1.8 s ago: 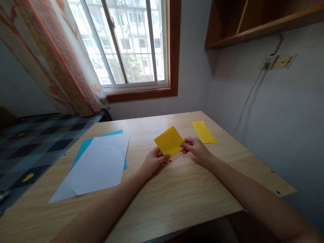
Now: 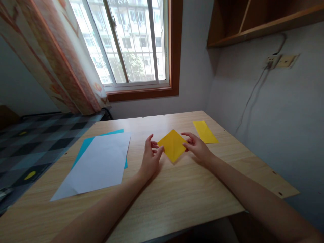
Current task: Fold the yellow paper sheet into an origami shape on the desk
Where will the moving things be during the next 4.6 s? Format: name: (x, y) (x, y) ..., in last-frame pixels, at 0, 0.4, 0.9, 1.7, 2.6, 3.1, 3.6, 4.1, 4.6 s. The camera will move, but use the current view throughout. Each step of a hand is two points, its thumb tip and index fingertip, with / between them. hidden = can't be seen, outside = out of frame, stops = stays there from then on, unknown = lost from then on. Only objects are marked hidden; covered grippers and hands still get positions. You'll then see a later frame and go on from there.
folded yellow origami paper: (173, 146) (175, 156) (175, 156) (175, 157) (175, 157) (175, 157) (177, 155) (175, 155) (173, 154)
left hand: (162, 147)/(156, 137) (172, 162)/(173, 153) (176, 171)/(173, 154) (175, 171)/(174, 155) (175, 171)/(175, 155) (175, 172)/(174, 155) (171, 166)/(175, 156) (173, 164)/(174, 162) (161, 157)/(166, 157)
right hand: (182, 145)/(180, 135) (180, 152)/(177, 148) (188, 155)/(182, 150) (186, 154)/(182, 151) (184, 152)/(182, 153) (184, 152)/(184, 154) (184, 152)/(186, 155) (177, 157)/(179, 159) (185, 158)/(180, 155)

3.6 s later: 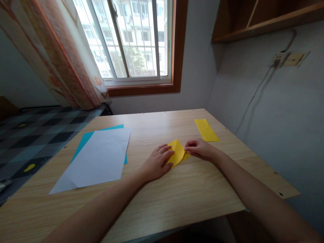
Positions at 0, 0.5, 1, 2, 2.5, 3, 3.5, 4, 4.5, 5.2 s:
folded yellow origami paper: (177, 153) (175, 152) (173, 151) (172, 156) (174, 159) (177, 163) stops
left hand: (171, 163)/(175, 153) (173, 162)/(174, 159) (161, 154)/(166, 153) (159, 152)/(165, 155) (173, 169)/(173, 156) (176, 180)/(178, 161) (179, 182)/(177, 162) (180, 181)/(177, 152) (180, 182)/(178, 154) (182, 173)/(178, 154)
right hand: (184, 150)/(187, 152) (177, 154)/(179, 156) (186, 155)/(180, 153) (186, 151)/(180, 152) (189, 154)/(179, 154) (185, 154)/(183, 155) (183, 154)/(184, 155) (178, 154)/(179, 156) stops

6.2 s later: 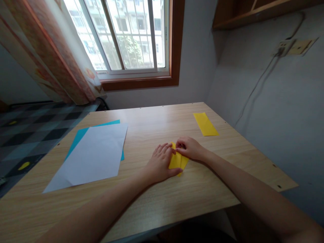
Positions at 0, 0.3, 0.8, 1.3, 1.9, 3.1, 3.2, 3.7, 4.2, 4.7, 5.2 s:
right hand: (177, 149)/(178, 150) (176, 149)/(178, 150) (176, 149)/(178, 150) (176, 149)/(178, 150) (175, 149)/(178, 150) (177, 166)/(176, 145) (177, 166)/(176, 145) (180, 147)/(182, 139) (177, 155)/(178, 141) (175, 152)/(178, 141) (178, 146)/(179, 140)

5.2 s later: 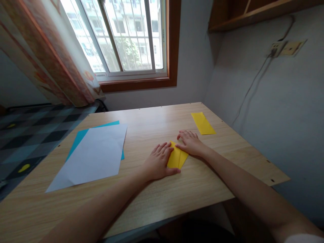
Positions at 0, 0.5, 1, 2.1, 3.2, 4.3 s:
folded yellow origami paper: (176, 156) (176, 155) (174, 153) (173, 151) (166, 153) (166, 153)
left hand: (180, 173)/(174, 150) (180, 172)/(173, 150) (179, 168)/(171, 148) (167, 160)/(170, 158) (161, 147)/(160, 149) (161, 147)/(161, 147)
right hand: (176, 145)/(178, 139) (177, 160)/(175, 140) (180, 142)/(178, 142) (179, 148)/(176, 151) (176, 157)/(169, 155) (175, 158)/(168, 155)

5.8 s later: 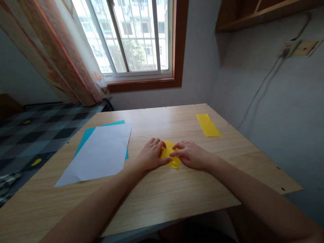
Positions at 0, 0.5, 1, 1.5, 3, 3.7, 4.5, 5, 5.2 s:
left hand: (170, 159)/(165, 150) (175, 163)/(166, 152) (175, 165)/(166, 152) (174, 163)/(167, 152) (173, 157)/(173, 154) (173, 154)/(169, 155) (173, 153)/(170, 154) (172, 153)/(176, 154) (171, 153)/(176, 153)
right hand: (179, 156)/(171, 157) (179, 157)/(170, 157) (179, 157)/(170, 157) (179, 157)/(171, 157) (182, 151)/(178, 154) (180, 151)/(181, 152) (181, 151)/(182, 153) (181, 150)/(181, 150) (182, 150)/(182, 150)

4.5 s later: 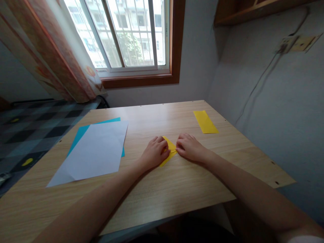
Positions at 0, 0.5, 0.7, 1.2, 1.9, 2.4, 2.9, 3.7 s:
left hand: (170, 150)/(167, 152) (168, 150)/(173, 151) (168, 150)/(172, 150) (169, 150)/(171, 151) (168, 150)/(170, 151) (169, 150)/(169, 150) (168, 151)/(170, 150) (161, 155)/(166, 149)
right hand: (178, 148)/(179, 150) (178, 148)/(178, 147) (179, 147)/(178, 148) (175, 149)/(176, 146) stops

